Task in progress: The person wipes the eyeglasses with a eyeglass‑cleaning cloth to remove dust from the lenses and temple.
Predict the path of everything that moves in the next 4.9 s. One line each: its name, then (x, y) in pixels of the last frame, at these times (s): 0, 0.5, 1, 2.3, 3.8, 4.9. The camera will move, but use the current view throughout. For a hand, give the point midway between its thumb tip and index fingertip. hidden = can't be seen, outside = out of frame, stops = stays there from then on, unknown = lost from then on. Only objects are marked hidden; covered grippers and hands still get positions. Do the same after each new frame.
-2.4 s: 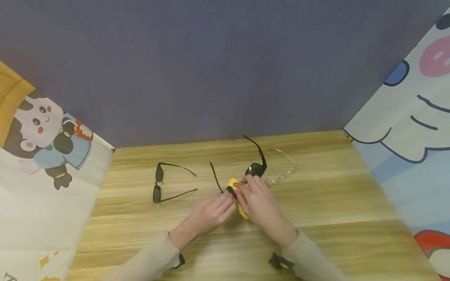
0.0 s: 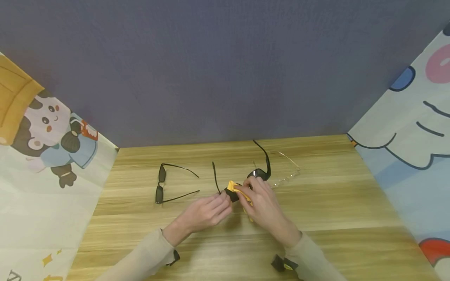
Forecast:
yellow cleaning cloth: (237, 191) (237, 198) (238, 191) (257, 182) (256, 190) (257, 192)
right hand: (238, 193) (233, 198) (239, 193) (257, 185) stops

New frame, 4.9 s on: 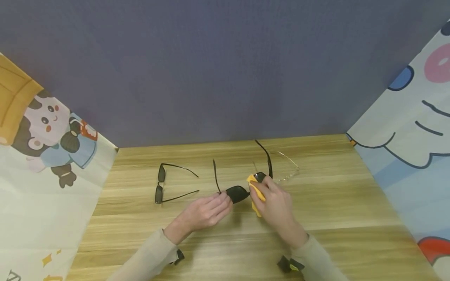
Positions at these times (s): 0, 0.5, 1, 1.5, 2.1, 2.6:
black sunglasses with orange mirrored lenses: (248, 188) (248, 189) (246, 184) (242, 176) (234, 164) (230, 161)
yellow cleaning cloth: (256, 191) (261, 185) (261, 181) (267, 180) (254, 186) (241, 201)
left hand: (229, 202) (229, 202) (227, 198) (226, 193) (228, 191) (233, 190)
right hand: (254, 187) (261, 181) (260, 178) (273, 180) (260, 184) (246, 190)

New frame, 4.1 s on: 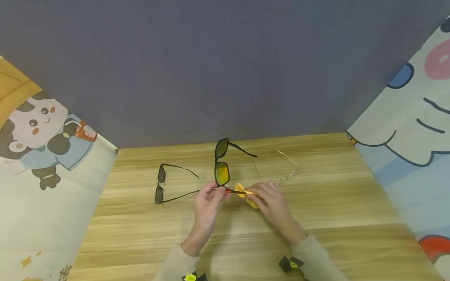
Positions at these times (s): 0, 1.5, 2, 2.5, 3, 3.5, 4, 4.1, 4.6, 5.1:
black sunglasses with orange mirrored lenses: (221, 161) (219, 162) (223, 163) (225, 157) (230, 161) (236, 166) (244, 171) (245, 171) (242, 172) (248, 173)
yellow cleaning cloth: (246, 194) (243, 195) (240, 202) (245, 193) (257, 170) (258, 148) (245, 145) (246, 145) (259, 159) (247, 148)
left hand: (227, 188) (224, 191) (229, 191) (233, 185) (234, 191) (239, 196) (244, 201) (245, 202) (242, 202) (247, 204)
right hand: (247, 196) (245, 197) (237, 197) (243, 189) (262, 167) (265, 144) (257, 148) (258, 148) (257, 154) (260, 153)

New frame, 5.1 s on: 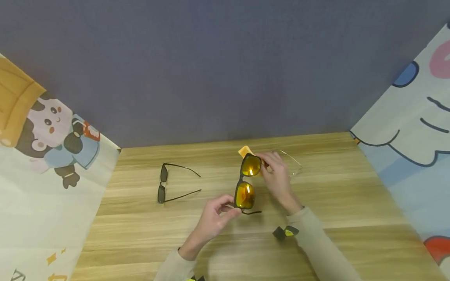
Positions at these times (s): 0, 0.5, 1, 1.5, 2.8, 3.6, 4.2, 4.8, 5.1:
black sunglasses with orange mirrored lenses: (246, 180) (247, 181) (243, 179) (249, 181) (238, 171) (232, 181) (230, 184) stops
yellow cleaning cloth: (247, 153) (247, 151) (259, 166) (248, 149) (263, 176) (275, 182) (278, 184) (282, 184) (288, 186)
left hand: (244, 211) (244, 213) (241, 210) (246, 212) (227, 191) (216, 188) (214, 189) (245, 190) (265, 192)
right hand: (260, 159) (259, 156) (259, 161) (260, 155) (266, 173) (279, 180) (282, 181) (287, 182) (293, 185)

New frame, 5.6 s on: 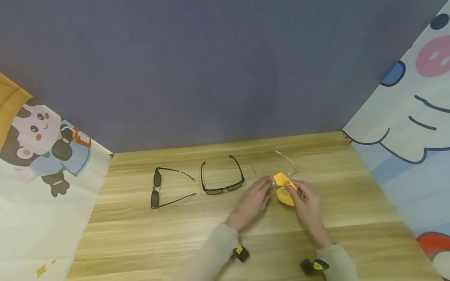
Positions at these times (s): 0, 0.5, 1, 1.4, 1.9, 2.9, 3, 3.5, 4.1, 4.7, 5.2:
yellow cleaning cloth: (285, 188) (285, 188) (291, 182) (286, 183) (267, 188) (230, 197) (234, 192) (242, 183) (234, 193) (238, 190) (234, 193)
clear wire-rimmed eyeglasses: (276, 181) (276, 182) (281, 175) (276, 171) (256, 176) (238, 178) (239, 179) stops
left hand: (274, 190) (273, 192) (274, 188) (265, 193) (248, 203) (231, 206) stops
right hand: (290, 187) (291, 187) (299, 183) (296, 182) (276, 189) (233, 205) (237, 200) (243, 194) (236, 201) (238, 199) (236, 202)

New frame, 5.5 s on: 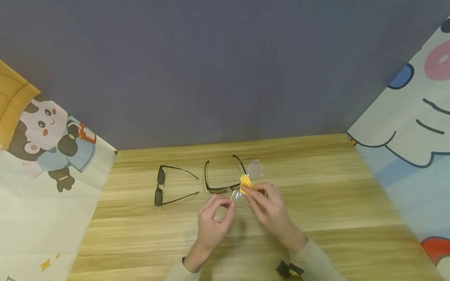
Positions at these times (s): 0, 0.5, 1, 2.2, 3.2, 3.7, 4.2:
yellow cleaning cloth: (246, 183) (258, 178) (267, 167) (266, 168) (270, 168) (254, 177) (267, 170)
right hand: (246, 194) (262, 186) (266, 171) (264, 172) (271, 173) (254, 189) (266, 177)

